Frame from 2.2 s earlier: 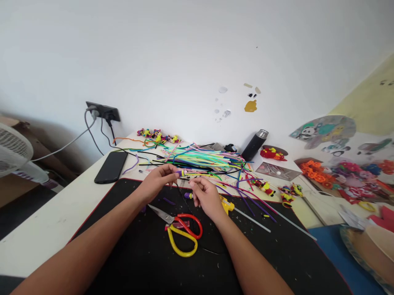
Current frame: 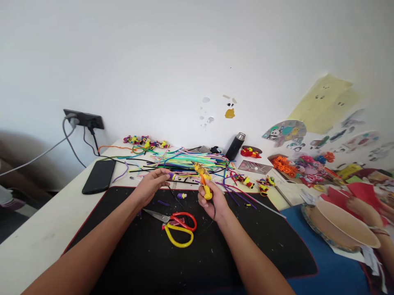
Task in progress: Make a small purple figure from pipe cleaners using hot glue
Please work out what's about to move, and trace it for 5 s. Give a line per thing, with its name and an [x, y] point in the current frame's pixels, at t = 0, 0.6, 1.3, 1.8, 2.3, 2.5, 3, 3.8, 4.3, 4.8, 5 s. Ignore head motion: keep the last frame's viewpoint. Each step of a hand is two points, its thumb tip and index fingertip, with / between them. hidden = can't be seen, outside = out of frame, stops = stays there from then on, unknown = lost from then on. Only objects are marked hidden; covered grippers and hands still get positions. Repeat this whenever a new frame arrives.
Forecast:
yellow hot glue gun: [205, 178] [199, 172] [196, 178] [198, 178] [200, 177] [197, 179] [197, 171] [191, 178] stops
right hand: [205, 179]/[202, 187] [195, 174]/[193, 185] [191, 182]/[187, 189] [194, 183]/[189, 191] [202, 178]/[192, 186] [193, 181]/[186, 189] [189, 171]/[187, 182] [182, 181]/[186, 197] stops

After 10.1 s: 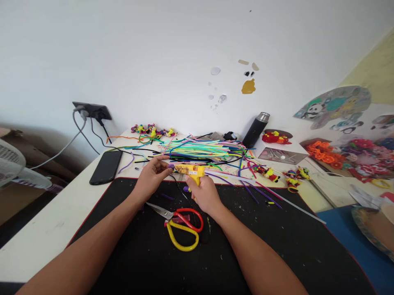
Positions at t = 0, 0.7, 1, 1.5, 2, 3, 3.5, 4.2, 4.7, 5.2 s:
yellow hot glue gun: [195, 171] [195, 172] [195, 171] [196, 171] [197, 170] [196, 170] [199, 168] [228, 191] stops
small purple pipe cleaner limb with yellow tip: [171, 166] [172, 168] [172, 168] [172, 167] [172, 167] [172, 167] [172, 166] [161, 158] [163, 160] [173, 167]
left hand: [175, 168]/[171, 158] [176, 170]/[172, 160] [176, 170]/[172, 160] [175, 169]/[172, 159] [175, 168]/[171, 159] [175, 168]/[171, 158] [174, 168]/[170, 158] [163, 160]/[161, 153] [165, 162]/[163, 155] [175, 170]/[173, 160]
right hand: [186, 176]/[191, 192] [186, 176]/[190, 192] [186, 176]/[191, 191] [187, 175]/[191, 190] [187, 174]/[193, 191] [188, 174]/[193, 190] [189, 172]/[193, 184] [225, 183]/[218, 196] [228, 197]/[236, 210] [185, 183]/[189, 186]

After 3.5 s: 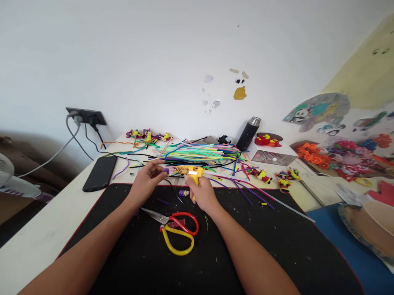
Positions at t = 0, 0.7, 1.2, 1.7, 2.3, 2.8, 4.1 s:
yellow hot glue gun: [194, 172] [222, 192] stops
small purple pipe cleaner limb with yellow tip: [167, 170] [156, 163] [158, 165] [168, 171] [175, 175] [177, 174] [180, 175]
left hand: [169, 172]/[165, 162] [158, 165]/[156, 158] [160, 167]/[159, 160] [170, 175]/[168, 165] [175, 178]/[173, 168] [176, 179]/[175, 168] [171, 178]/[169, 164]
right hand: [184, 176]/[188, 188] [219, 186]/[213, 199] [223, 199]/[231, 212] [180, 187]/[184, 190] [175, 179]/[179, 181] [177, 177]/[180, 180] [180, 175]/[184, 179]

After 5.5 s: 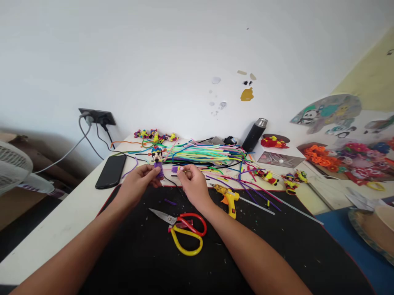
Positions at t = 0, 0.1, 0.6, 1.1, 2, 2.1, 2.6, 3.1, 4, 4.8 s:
small purple pipe cleaner limb with yellow tip: [177, 169] [181, 164] [190, 160] [192, 164] [190, 166] [190, 166] [190, 166] [189, 167] stops
purple pipe cleaner figure with face and red headdress: [158, 162] [166, 159] [175, 156] [181, 160] stops
left hand: [164, 167]/[161, 175] [172, 163]/[168, 170] [180, 160]/[174, 163] [186, 167]/[179, 169] stops
right hand: [178, 170]/[180, 173] [182, 166]/[184, 170] [192, 161]/[193, 163] [193, 166]/[194, 168] [191, 167]/[191, 169] [191, 167]/[191, 169] [190, 168]/[191, 170] [189, 169]/[190, 170] [185, 171]/[184, 165] [187, 171]/[182, 166]

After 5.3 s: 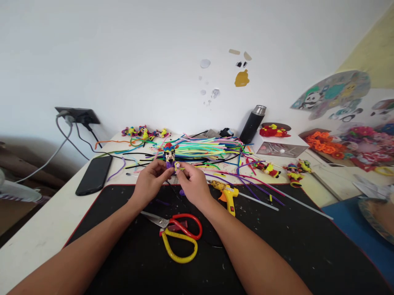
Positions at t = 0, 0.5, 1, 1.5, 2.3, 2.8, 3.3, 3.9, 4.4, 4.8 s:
right hand: [177, 170]/[171, 166] [177, 170]/[171, 168] [176, 172]/[171, 166] [175, 172]/[171, 166] [168, 172]/[168, 171] [170, 170]/[169, 173] [172, 167]/[172, 170] [176, 166]/[172, 169] stops

